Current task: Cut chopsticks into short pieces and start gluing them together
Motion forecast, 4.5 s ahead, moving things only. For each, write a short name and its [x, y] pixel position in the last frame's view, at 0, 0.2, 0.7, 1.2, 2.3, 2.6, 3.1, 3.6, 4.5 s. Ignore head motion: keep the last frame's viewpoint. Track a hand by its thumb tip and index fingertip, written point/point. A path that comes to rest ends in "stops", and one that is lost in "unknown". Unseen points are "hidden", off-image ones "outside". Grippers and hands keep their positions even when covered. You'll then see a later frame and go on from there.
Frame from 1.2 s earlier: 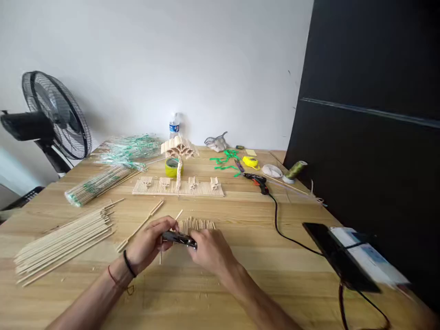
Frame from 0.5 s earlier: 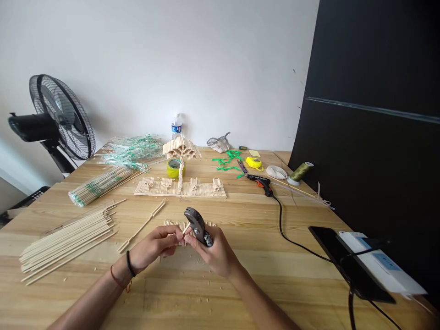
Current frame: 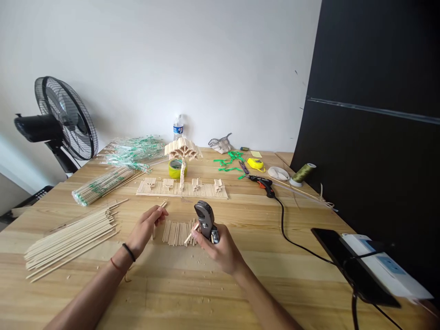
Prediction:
grey hand cutter: [207, 223] [206, 223] [206, 222] [207, 222] [220, 206] [228, 205] [229, 209] [223, 212] [216, 217]
chopstick measuring guide with end blocks: [158, 210] [158, 210] [158, 210] [158, 210] [158, 210] [153, 217] [177, 229] [179, 236] [180, 236]
short chopstick length: [191, 234] [191, 234] [193, 233] [194, 233] [210, 225] [211, 216] [202, 219] [198, 223] [196, 225]
short cut chopstick piece: [154, 231] [155, 231] [163, 232] [163, 232] [163, 232] [163, 232] hidden hidden hidden
left hand: [162, 206]/[167, 218] [164, 208]/[169, 213] [160, 210]/[157, 224] [166, 211]/[165, 224] [170, 219]/[171, 207] [160, 212]/[155, 215] [188, 228]/[186, 229] [188, 234]/[187, 236] [188, 237]/[189, 235]
right hand: [193, 232]/[202, 241] [193, 231]/[201, 241] [195, 230]/[202, 240] [196, 229]/[203, 239] [213, 214]/[219, 226] [213, 211]/[212, 217] [209, 212]/[209, 219] [205, 219]/[204, 220] [198, 223]/[209, 223]

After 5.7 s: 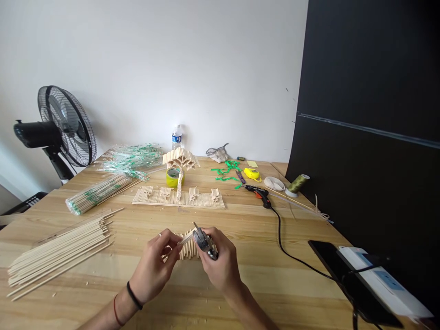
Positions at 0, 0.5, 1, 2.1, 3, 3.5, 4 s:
grey hand cutter: [205, 242] [227, 213] [215, 222] [213, 232] [236, 219] [231, 220] [219, 229]
chopstick measuring guide with end blocks: [172, 248] [149, 243] [3, 304] [174, 259] [172, 255] [172, 254] [163, 243]
short chopstick length: [187, 238] [207, 233] [218, 247] hidden hidden hidden hidden
wooden chopstick: hidden [59, 276] [67, 269] [200, 251] [207, 230] [204, 232] [194, 212]
left hand: [182, 243]/[181, 250] [172, 237]/[168, 240] [60, 261]/[57, 268] [197, 250]/[190, 254] [188, 256]/[194, 257] [190, 247]/[186, 265] [177, 233]/[177, 248]
right hand: [199, 241]/[197, 237] [212, 222]/[213, 227] [219, 234]/[219, 239] [193, 240]/[191, 241] [220, 217]/[223, 226] [215, 221]/[217, 224] [211, 228]/[208, 220]

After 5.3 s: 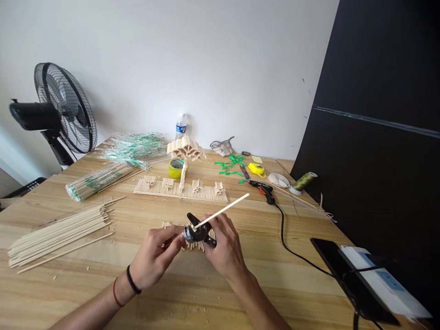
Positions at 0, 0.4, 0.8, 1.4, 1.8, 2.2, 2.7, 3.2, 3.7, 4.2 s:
grey hand cutter: [197, 233] [198, 233] [196, 231] [201, 227] [189, 241] [183, 247] [183, 241] [216, 224] stops
chopstick measuring guide with end blocks: [167, 245] [167, 245] [167, 244] [149, 218] [135, 224] stops
wooden chopstick: [210, 218] [211, 220] [208, 219] [202, 213] [185, 224] [185, 219] [174, 204] [195, 231] [199, 228] [199, 229]
short cut chopstick piece: hidden hidden hidden hidden hidden hidden hidden [160, 272] [156, 231] [159, 233]
left hand: [185, 235]/[185, 250] [185, 237]/[184, 250] [183, 236]/[183, 247] [166, 208]/[161, 219] [181, 221]/[190, 231] [183, 225]/[188, 241] [174, 216]/[177, 227] [192, 244]/[186, 262] [165, 206]/[168, 215] [165, 211]/[159, 225]
right hand: [208, 235]/[200, 222] [207, 234]/[199, 225] [201, 231]/[198, 231] [203, 231]/[206, 237] [197, 247]/[193, 241] [195, 253]/[187, 244] [201, 249]/[195, 246] [196, 230]/[194, 236] [200, 226]/[201, 233] [200, 226]/[201, 234]

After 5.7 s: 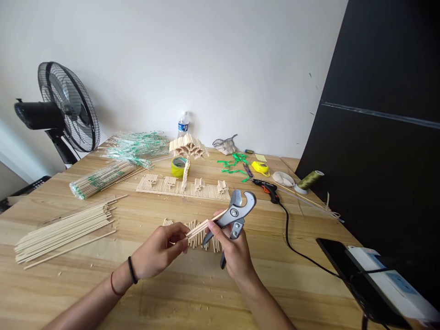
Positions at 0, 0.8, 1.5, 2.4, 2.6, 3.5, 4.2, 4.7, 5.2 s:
grey hand cutter: [234, 216] [224, 222] [205, 230] [205, 222] [205, 223] [182, 242] [203, 233] [217, 224] [213, 226]
chopstick measuring guide with end blocks: [180, 240] [173, 225] [172, 239] [162, 222] [148, 210] [139, 218] stops
wooden chopstick: [206, 224] [195, 208] [208, 223] [199, 214] [198, 215] [178, 231] [191, 234] [203, 232] [201, 234]
short cut chopstick piece: hidden hidden hidden hidden hidden hidden [168, 258] [151, 229] [157, 231]
left hand: [193, 241]/[191, 246] [183, 221]/[179, 233] [187, 235]/[189, 240] [177, 217]/[174, 228] [162, 202]/[157, 209] [185, 225]/[186, 239] [194, 241]/[189, 258] [168, 205]/[171, 217] [166, 205]/[163, 219]
right hand: [209, 220]/[214, 218] [213, 222]/[211, 219] [218, 233]/[207, 217] [209, 229]/[210, 232] [206, 229]/[210, 235] [192, 250]/[187, 241] [191, 237]/[191, 250] [205, 227]/[207, 236] [202, 230]/[207, 240]

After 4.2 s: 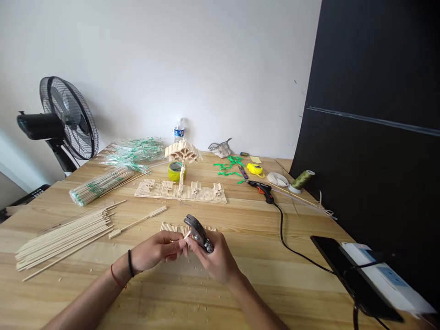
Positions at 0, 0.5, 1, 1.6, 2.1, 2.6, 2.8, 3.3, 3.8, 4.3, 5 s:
grey hand cutter: [199, 234] [212, 226] [208, 227] [206, 221] [221, 216] [219, 217] [218, 216] [213, 218] [211, 219] [215, 219] [233, 209]
chopstick measuring guide with end blocks: [138, 222] [138, 222] [138, 222] [138, 223] [174, 233] [176, 238] [176, 238] [179, 239] [178, 239] [176, 239] [171, 235]
wooden chopstick: [187, 236] [198, 233] [197, 235] [199, 232] [199, 225] [195, 228] [195, 228] [193, 232] [192, 232] [191, 229] [213, 226]
short cut chopstick piece: [165, 260] [148, 232] [155, 234] [157, 234] hidden hidden hidden hidden hidden hidden hidden
left hand: [189, 242]/[186, 259] [165, 208]/[168, 221] [163, 209]/[161, 223] [152, 215]/[153, 217] [182, 230]/[182, 235] [186, 240]/[187, 243] [187, 240]/[189, 244] [189, 242]/[190, 244] [190, 237]/[187, 245] [188, 236]/[186, 242] [184, 232]/[183, 236]
right hand: [187, 239]/[188, 251] [200, 228]/[203, 238] [198, 232]/[203, 241] [198, 229]/[203, 235] [202, 222]/[206, 223] [200, 225]/[204, 224] [200, 224]/[203, 223] [195, 229]/[201, 225] [194, 229]/[200, 226] [199, 226]/[200, 225] [215, 216]/[218, 218]

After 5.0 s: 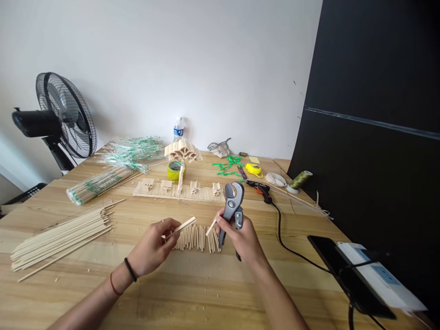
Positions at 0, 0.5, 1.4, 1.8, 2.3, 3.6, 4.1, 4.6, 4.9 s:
grey hand cutter: [232, 208] [214, 214] [208, 225] [207, 225] [239, 209] [221, 219] [202, 232] [198, 233] [197, 228]
chopstick measuring guide with end blocks: [170, 235] [135, 221] [108, 250] [175, 259] [174, 237] [167, 229] [170, 244] stops
wooden chopstick: [212, 225] [217, 239] hidden hidden hidden hidden hidden hidden hidden
wooden chopstick: [65, 254] [65, 254] [128, 239] [188, 253] [201, 225] [195, 205] [215, 220] [212, 220] [210, 219]
left hand: [183, 232]/[183, 236] [149, 220]/[151, 219] [127, 248]/[115, 259] [197, 246]/[189, 249] [190, 237]/[182, 246] [179, 224]/[171, 241] [185, 237]/[175, 252] stops
right hand: [215, 216]/[217, 217] [210, 224]/[210, 230] [193, 233]/[190, 235] [190, 231]/[190, 235] [221, 208]/[221, 214] [211, 218]/[208, 219] [211, 232]/[201, 218] [210, 231]/[199, 218] [209, 231]/[200, 226]

